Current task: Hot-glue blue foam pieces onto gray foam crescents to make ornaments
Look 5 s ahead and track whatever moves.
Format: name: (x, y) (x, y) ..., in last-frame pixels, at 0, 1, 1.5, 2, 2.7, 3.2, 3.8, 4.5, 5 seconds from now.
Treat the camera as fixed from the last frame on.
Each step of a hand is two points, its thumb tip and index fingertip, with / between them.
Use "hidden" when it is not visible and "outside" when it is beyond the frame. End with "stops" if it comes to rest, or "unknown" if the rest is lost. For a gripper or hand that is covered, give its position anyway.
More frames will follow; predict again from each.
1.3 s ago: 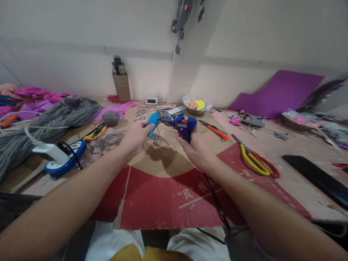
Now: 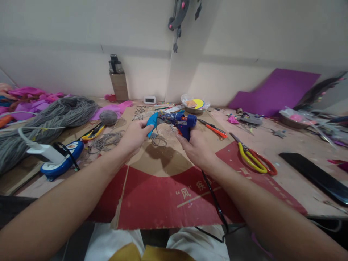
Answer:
blue foam crescent partly wrapped in gray yarn: hidden (155, 117) (154, 116) (152, 115) (153, 116) (156, 117) (152, 113) (152, 116) (160, 125)
blue hot glue gun: (183, 122) (181, 123) (181, 124) (179, 126) (180, 125) (186, 121) (203, 131) stops
right hand: (178, 133)/(177, 126) (178, 134)/(177, 124) (177, 136)/(176, 126) (176, 138)/(175, 128) (177, 137)/(176, 128) (180, 133)/(181, 128) (200, 119)/(206, 126) (161, 126)/(158, 129) (166, 121)/(165, 124)

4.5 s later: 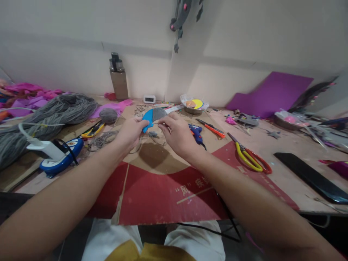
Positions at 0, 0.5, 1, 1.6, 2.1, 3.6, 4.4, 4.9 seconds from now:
blue foam crescent partly wrapped in gray yarn: (152, 115) (160, 124) (164, 125) (166, 125) (166, 126) (166, 126) (164, 128) (155, 124)
gray yarn strand: (156, 135) hidden hidden hidden hidden hidden hidden (136, 145)
left hand: (151, 123)/(148, 125) (159, 130)/(157, 134) (162, 131)/(159, 136) (165, 132)/(163, 135) (163, 133)/(159, 133) (168, 128)/(163, 132) (168, 126)/(168, 130) (156, 125)/(155, 127)
right hand: (161, 124)/(158, 128) (166, 120)/(165, 123) (170, 120)/(171, 122) (170, 120)/(173, 122) (169, 121)/(175, 122) (170, 122)/(175, 124) (170, 123)/(173, 125) (165, 129)/(168, 127)

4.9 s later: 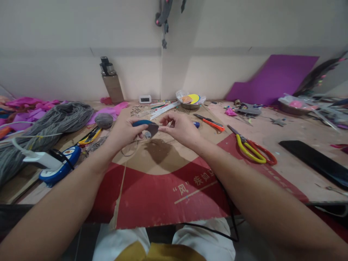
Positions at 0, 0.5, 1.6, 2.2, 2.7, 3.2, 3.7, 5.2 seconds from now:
blue foam crescent partly wrapped in gray yarn: (148, 125) hidden (142, 114) (155, 132) (155, 131) (156, 130) (158, 124) (154, 126)
gray yarn strand: (130, 148) (161, 93) (131, 148) (179, 139) (174, 142) (175, 146) (174, 145) hidden
right hand: (159, 129)/(161, 127) (197, 84)/(195, 93) (146, 136)/(150, 130) (167, 119)/(166, 124) (160, 115)/(154, 130) (157, 123)/(163, 129) (163, 118)/(167, 124) (159, 124)/(162, 128)

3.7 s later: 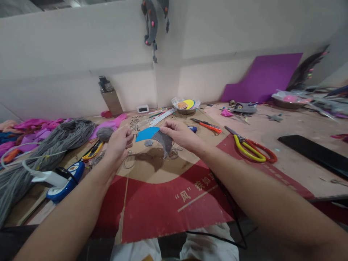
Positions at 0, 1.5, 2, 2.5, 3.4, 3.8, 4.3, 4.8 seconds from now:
blue foam crescent partly wrapped in gray yarn: (156, 134) (152, 136) (149, 134) (136, 129) (154, 138) (154, 138) (152, 137) (145, 131)
gray yarn strand: (173, 153) hidden (166, 130) (156, 140) (134, 161) (132, 162) (165, 147) (167, 140)
left hand: (132, 126)/(128, 136) (157, 141)/(155, 148) (150, 137)/(146, 139) (138, 132)/(134, 134) (152, 140)/(152, 140) (154, 140)/(152, 141) (151, 141)/(150, 141) (143, 135)/(143, 137)
right hand: (159, 128)/(164, 133) (157, 134)/(160, 137) (179, 115)/(181, 122) unknown

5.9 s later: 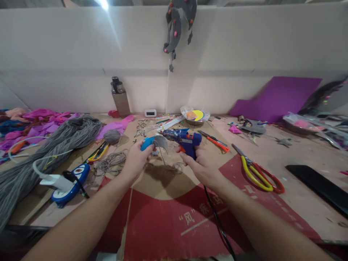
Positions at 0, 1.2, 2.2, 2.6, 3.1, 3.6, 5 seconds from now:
blue hot glue gun: (185, 140) (179, 146) (181, 145) (182, 144) (181, 145) (181, 144) (193, 138)
gray yarn strand: (168, 164) (168, 164) (168, 164) (168, 164) (168, 164) (168, 164) (154, 154)
right hand: (183, 152)/(180, 149) (177, 157)/(174, 150) (178, 156)/(175, 147) (179, 156)/(176, 148) (179, 156)/(175, 148) (178, 157)/(176, 154) (152, 152)/(158, 145)

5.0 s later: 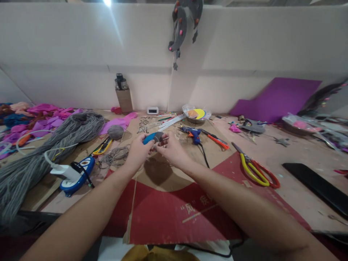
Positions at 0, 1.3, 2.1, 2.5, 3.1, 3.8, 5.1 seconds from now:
blue foam crescent partly wrapped in gray yarn: (154, 136) (163, 142) (163, 143) (163, 143) (163, 143) (163, 145) (169, 134)
gray yarn strand: (158, 149) (179, 160) (179, 161) (180, 160) (180, 159) (180, 160) (159, 152)
left hand: (155, 141)/(154, 139) (162, 143)/(159, 143) (163, 144)/(158, 145) (162, 143)/(158, 145) (163, 143)/(158, 145) (165, 145)/(166, 145) (166, 141)/(164, 139)
right hand: (156, 146)/(161, 140) (168, 133)/(169, 138) (167, 134)/(169, 139) (167, 135)/(170, 139) (165, 137)/(169, 142) (167, 144)/(171, 147) (169, 138)/(172, 143)

